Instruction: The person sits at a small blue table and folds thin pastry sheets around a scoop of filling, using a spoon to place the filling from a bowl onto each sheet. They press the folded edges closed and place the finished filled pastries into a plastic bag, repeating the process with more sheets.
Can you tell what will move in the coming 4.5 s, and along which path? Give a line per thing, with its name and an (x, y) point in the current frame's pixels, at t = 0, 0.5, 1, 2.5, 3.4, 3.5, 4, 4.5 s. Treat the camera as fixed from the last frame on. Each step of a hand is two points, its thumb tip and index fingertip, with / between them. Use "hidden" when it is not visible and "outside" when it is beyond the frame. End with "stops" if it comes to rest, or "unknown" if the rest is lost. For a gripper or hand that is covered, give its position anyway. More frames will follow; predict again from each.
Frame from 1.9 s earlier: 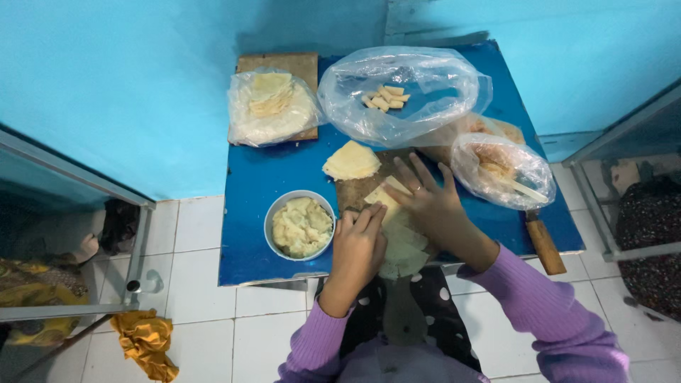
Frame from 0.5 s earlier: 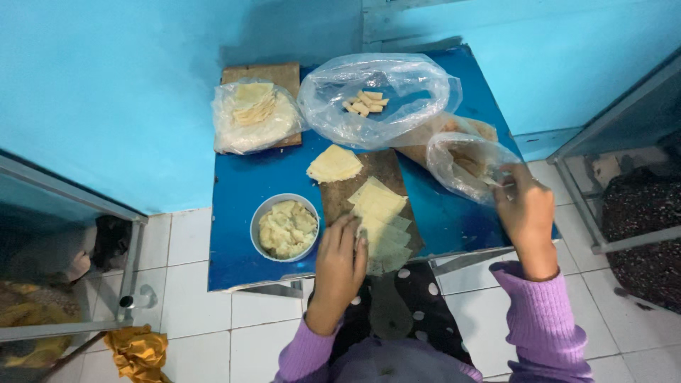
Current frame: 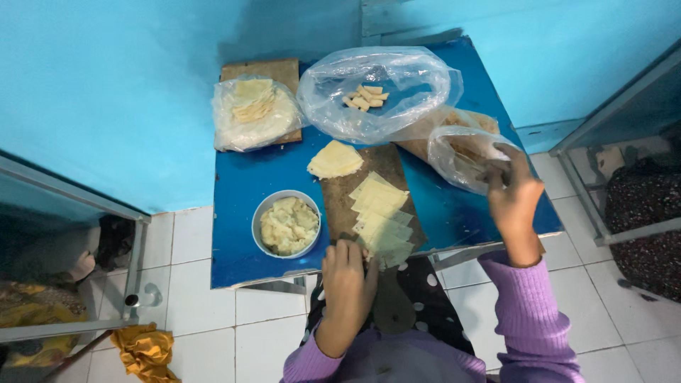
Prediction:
white plastic spoon: (484, 163) (502, 167) (442, 230) (506, 175) (487, 171) stops
left hand: (374, 260)/(362, 255) (366, 254)/(356, 236) (364, 254)/(354, 235) (372, 267)/(372, 252) (377, 269)/(372, 257) stops
right hand: (497, 166)/(500, 145) (541, 170)/(552, 155) (479, 225)/(483, 212) (532, 173)/(539, 174) (401, 253)/(409, 236) (402, 250)/(409, 234) (390, 260)/(399, 249) (395, 275)/(390, 253)

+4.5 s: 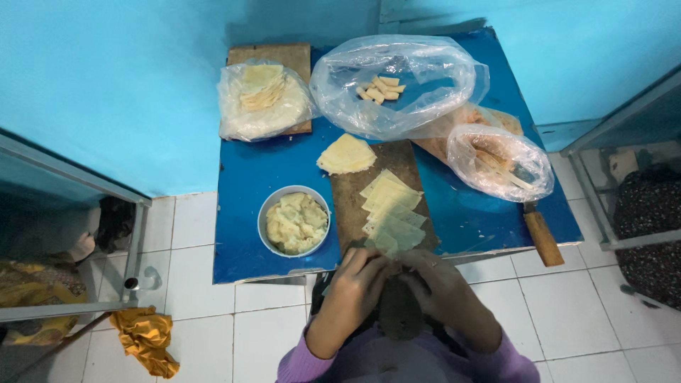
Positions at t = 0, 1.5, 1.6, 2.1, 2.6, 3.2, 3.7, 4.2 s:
thin pastry sheet: (390, 250) (388, 246) (388, 245) (385, 248) (383, 238) (379, 234) (389, 243) (393, 244)
left hand: (384, 275)/(386, 260) (379, 261)/(383, 255) (380, 261)/(383, 254) (384, 265)/(380, 256) (378, 254)/(380, 245) (375, 249)/(375, 241) (373, 242)/(367, 213) (394, 246)/(381, 218)
right hand: (403, 277)/(399, 256) (399, 257)/(395, 231) (399, 257)/(396, 237) (395, 260)/(391, 244) (398, 246)/(386, 227) (393, 245)/(381, 223) (397, 232)/(401, 221) (403, 245)/(412, 207)

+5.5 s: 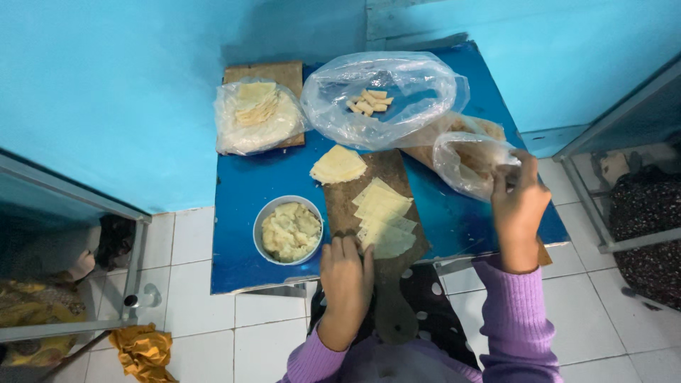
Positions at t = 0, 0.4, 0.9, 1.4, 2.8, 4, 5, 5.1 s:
white plastic spoon: (492, 173) (494, 172) (516, 192) (403, 251) (519, 191) (497, 182) stops
left hand: (370, 248)/(357, 244) (370, 249)/(357, 245) (366, 249)/(363, 249) (365, 256)/(364, 251) (368, 262)/(366, 247) (377, 266)/(380, 256) (378, 271)/(379, 257) (376, 271)/(377, 260)
right hand: (497, 173)/(513, 157) (507, 174)/(525, 159) (538, 196)/(560, 185) (424, 254)/(438, 238) (543, 192)/(567, 185) (397, 263)/(409, 243) (398, 267)/(398, 249) (392, 277)/(393, 258)

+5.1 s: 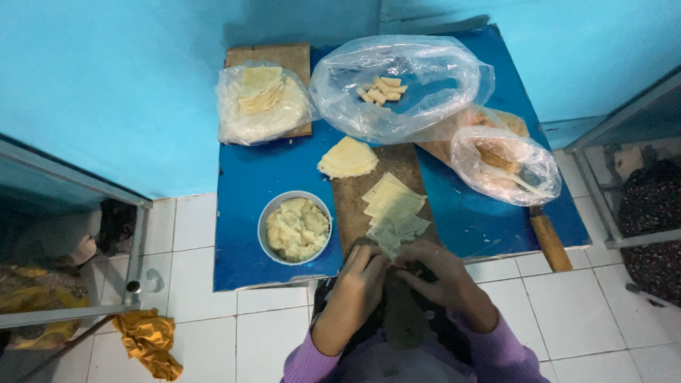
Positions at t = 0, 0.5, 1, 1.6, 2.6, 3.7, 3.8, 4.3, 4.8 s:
thin pastry sheet: (392, 249) (389, 246) (388, 242) (385, 237) (377, 230) (410, 98) (409, 98) (400, 102) (400, 102)
thin pastry sheet: (410, 227) (410, 227) (410, 227) (410, 227) (410, 227) (410, 227) (410, 227) (410, 227) (401, 240)
left hand: (384, 270)/(387, 260) (380, 265)/(386, 255) (376, 264)/(385, 254) (375, 252)/(377, 237) (367, 233)/(364, 213) (389, 247)/(375, 223) (383, 245)/(370, 221) (380, 236)/(370, 228) (379, 240)/(373, 237)
right hand: (401, 275)/(402, 257) (402, 259)/(400, 248) (401, 252)/(394, 228) (401, 248)/(388, 223) (395, 243)/(381, 221) (448, 158)/(481, 107) (458, 158)/(493, 114) (526, 193)/(543, 181) (513, 180)/(526, 165)

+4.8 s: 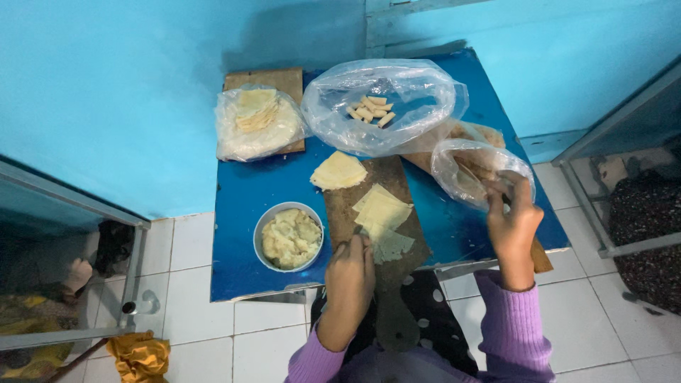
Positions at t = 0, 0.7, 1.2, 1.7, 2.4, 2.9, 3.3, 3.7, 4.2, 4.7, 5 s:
white plastic spoon: (487, 184) (504, 208) (402, 245) (400, 243) (402, 244) (486, 208) (496, 190) stops
left hand: (370, 249)/(365, 246) (365, 261)/(363, 251) (363, 257)/(362, 246) (369, 252)/(363, 239) (383, 250)/(362, 232) (369, 255)/(362, 249) (369, 255)/(368, 250) (373, 260)/(372, 250) (374, 266)/(376, 252) (374, 262)/(376, 243) (374, 262)/(373, 243)
right hand: (494, 188)/(505, 173) (537, 216)/(555, 210) (434, 251)/(445, 238) (436, 250)/(450, 238) (439, 251)/(452, 239) (525, 222)/(536, 224) (488, 214)/(505, 197) (403, 252)/(410, 226) (391, 254)/(400, 231) (384, 262)/(394, 238) (385, 261)/(390, 240)

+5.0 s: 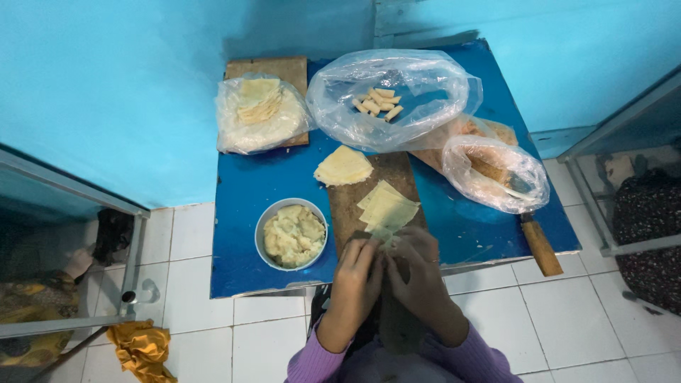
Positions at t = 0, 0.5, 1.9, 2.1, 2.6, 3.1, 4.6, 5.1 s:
thin pastry sheet: (386, 242) (386, 244) (387, 244) (385, 242) (384, 247) (382, 244) (377, 235) (375, 228)
left hand: (378, 260)/(378, 241) (381, 261)/(379, 249) (378, 264)/(383, 249) (385, 264)/(383, 250) (380, 269)/(385, 256) (379, 258)/(382, 251) (376, 248)/(373, 241) (371, 235)/(370, 223)
right hand: (389, 260)/(396, 239) (400, 265)/(401, 239) (405, 265)/(399, 242) (395, 255)/(393, 243) (396, 260)/(394, 249) (400, 257)/(392, 238) (391, 246)/(383, 225) (393, 240)/(380, 226)

